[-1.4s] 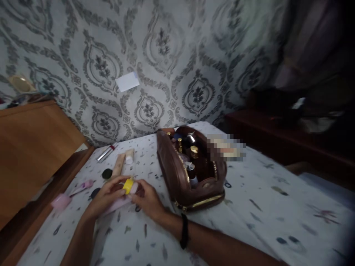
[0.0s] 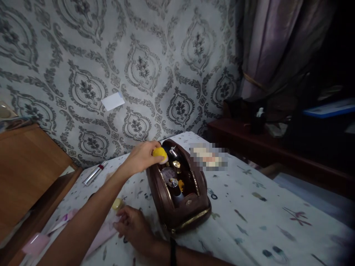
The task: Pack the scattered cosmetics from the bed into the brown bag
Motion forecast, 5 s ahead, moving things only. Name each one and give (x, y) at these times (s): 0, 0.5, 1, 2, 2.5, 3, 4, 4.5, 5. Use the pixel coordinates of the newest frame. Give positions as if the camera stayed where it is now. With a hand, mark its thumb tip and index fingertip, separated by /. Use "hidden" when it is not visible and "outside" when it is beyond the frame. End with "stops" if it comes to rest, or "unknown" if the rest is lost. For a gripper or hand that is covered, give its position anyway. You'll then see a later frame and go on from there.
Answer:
small jar with bright yellow lid: (160, 154) (168, 160) (168, 162) (167, 165) stops
left hand: (162, 157)/(162, 152) (167, 166)/(166, 159) (167, 169)/(168, 156) (156, 175)/(162, 181) (161, 174)/(164, 178) (147, 152)/(151, 152) (116, 207)/(116, 202) (88, 204)/(90, 191) (87, 206)/(91, 197)
right hand: (112, 226)/(115, 217) (112, 227)/(115, 221) (112, 227)/(115, 225) (113, 229)/(116, 227) (112, 228)/(116, 227) (115, 225)/(116, 227) (114, 218)/(116, 219) stops

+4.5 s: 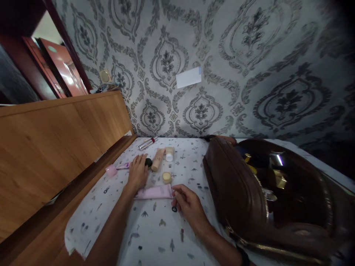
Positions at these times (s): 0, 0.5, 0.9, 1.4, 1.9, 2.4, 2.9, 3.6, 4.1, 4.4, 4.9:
pale green jar with dark lid: (149, 163) (149, 163) (147, 168) (144, 163) (172, 182) (171, 182) (174, 183) (178, 186) (179, 185) (183, 185) (184, 183)
left hand: (146, 165)/(148, 156) (144, 166)/(147, 160) (148, 172)/(149, 161) (148, 165)/(146, 157) (172, 177)/(172, 180) (168, 168)/(169, 189) (171, 171)/(172, 188) (175, 181)/(179, 179) (175, 181)/(178, 178) (174, 182)/(177, 175) (178, 179)/(176, 174)
right hand: (172, 190)/(170, 191) (172, 190)/(170, 191) (172, 191)/(170, 192) (171, 190)/(169, 190) (175, 185)/(172, 182) (169, 192)/(175, 181) (171, 189)/(175, 182) (176, 185)/(175, 185) (178, 186)/(175, 184) (181, 187)/(177, 183) (185, 186)/(176, 182)

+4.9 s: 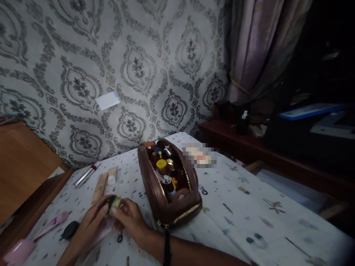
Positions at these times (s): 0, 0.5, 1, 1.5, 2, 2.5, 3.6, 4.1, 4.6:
pale green jar with dark lid: (114, 205) (111, 177) (153, 158) (158, 158) (160, 169) hidden (165, 172) hidden hidden
left hand: (110, 203)/(114, 197) (110, 177)/(110, 168) (160, 158)/(156, 147) (166, 157)/(164, 151) (166, 171)/(162, 164) (172, 176)/(163, 172) (155, 169)/(157, 177) (155, 171)/(163, 183) (155, 162)/(160, 171)
right hand: (113, 208)/(114, 206) (106, 214)/(112, 207) (104, 214)/(108, 210) (104, 216)/(107, 212) (103, 219)/(107, 215) (101, 222)/(104, 218) (101, 222)/(105, 220) (103, 223)/(107, 222) (101, 224)/(106, 223)

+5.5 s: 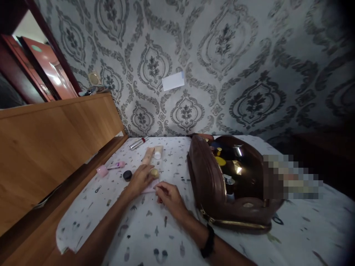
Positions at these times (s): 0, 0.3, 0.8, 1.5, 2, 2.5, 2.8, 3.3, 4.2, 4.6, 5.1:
small cream jar with pale gold lid: (155, 173) (153, 174) (160, 180) (160, 180) (160, 181) (159, 176) (167, 173) (183, 159) (224, 153) (224, 157) (226, 156)
left hand: (153, 175)/(155, 169) (154, 177)/(155, 170) (160, 185)/(159, 176) (159, 184)/(160, 177) (158, 184)/(159, 176) (158, 178)/(156, 170) (166, 174)/(165, 166) (184, 159)/(182, 152) (222, 154)/(222, 151) (223, 159)/(222, 150) (217, 154)/(216, 158)
right hand: (155, 187)/(155, 192) (160, 183)/(159, 180) (161, 176)/(158, 177) (162, 176)/(160, 183) (167, 175)/(161, 183) (162, 177)/(162, 186) (161, 184)/(158, 188) (157, 192)/(154, 193) (156, 194)/(152, 193) (157, 193)/(154, 194) (157, 193)/(155, 196)

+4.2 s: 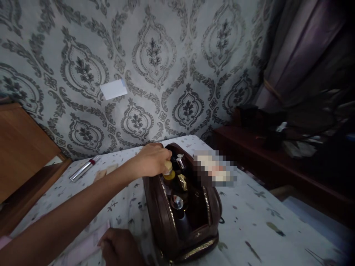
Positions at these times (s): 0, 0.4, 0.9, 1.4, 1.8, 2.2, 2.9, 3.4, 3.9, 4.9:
left hand: (166, 169)/(166, 165) (168, 172)/(167, 161) (162, 170)/(162, 173) (160, 169)/(161, 174) (171, 175)/(161, 173) (170, 168)/(165, 164) (167, 176)/(168, 163) (167, 174)/(165, 165) (168, 175)/(168, 160) (167, 165)/(168, 159)
right hand: (104, 245)/(98, 248) (104, 245)/(98, 252) (103, 245)/(100, 253) (103, 246)/(100, 254) (103, 244)/(98, 253) (104, 248)/(98, 255) (103, 247)/(101, 256) (104, 246)/(100, 256) (104, 246)/(100, 257) (102, 245)/(99, 254)

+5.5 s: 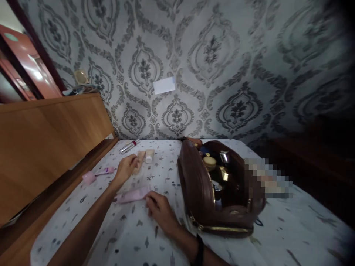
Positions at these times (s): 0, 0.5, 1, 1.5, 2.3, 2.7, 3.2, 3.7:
round pink container: (89, 177) (89, 177) (89, 177) (89, 177) (101, 172) (107, 169) (140, 186) (142, 187)
left hand: (138, 158)/(138, 164) (134, 167)/(133, 167) (106, 173)/(112, 164) (122, 182)/(120, 179) (88, 177)/(90, 174) (106, 169)/(103, 161) (140, 194)/(142, 175) (141, 194)/(142, 177)
right hand: (147, 198)/(146, 205) (143, 192)/(143, 196) (141, 188)/(142, 192) (141, 188)/(142, 193) (141, 189)/(142, 197) (140, 189)/(141, 195) (139, 195)/(142, 179) (140, 196)/(143, 180)

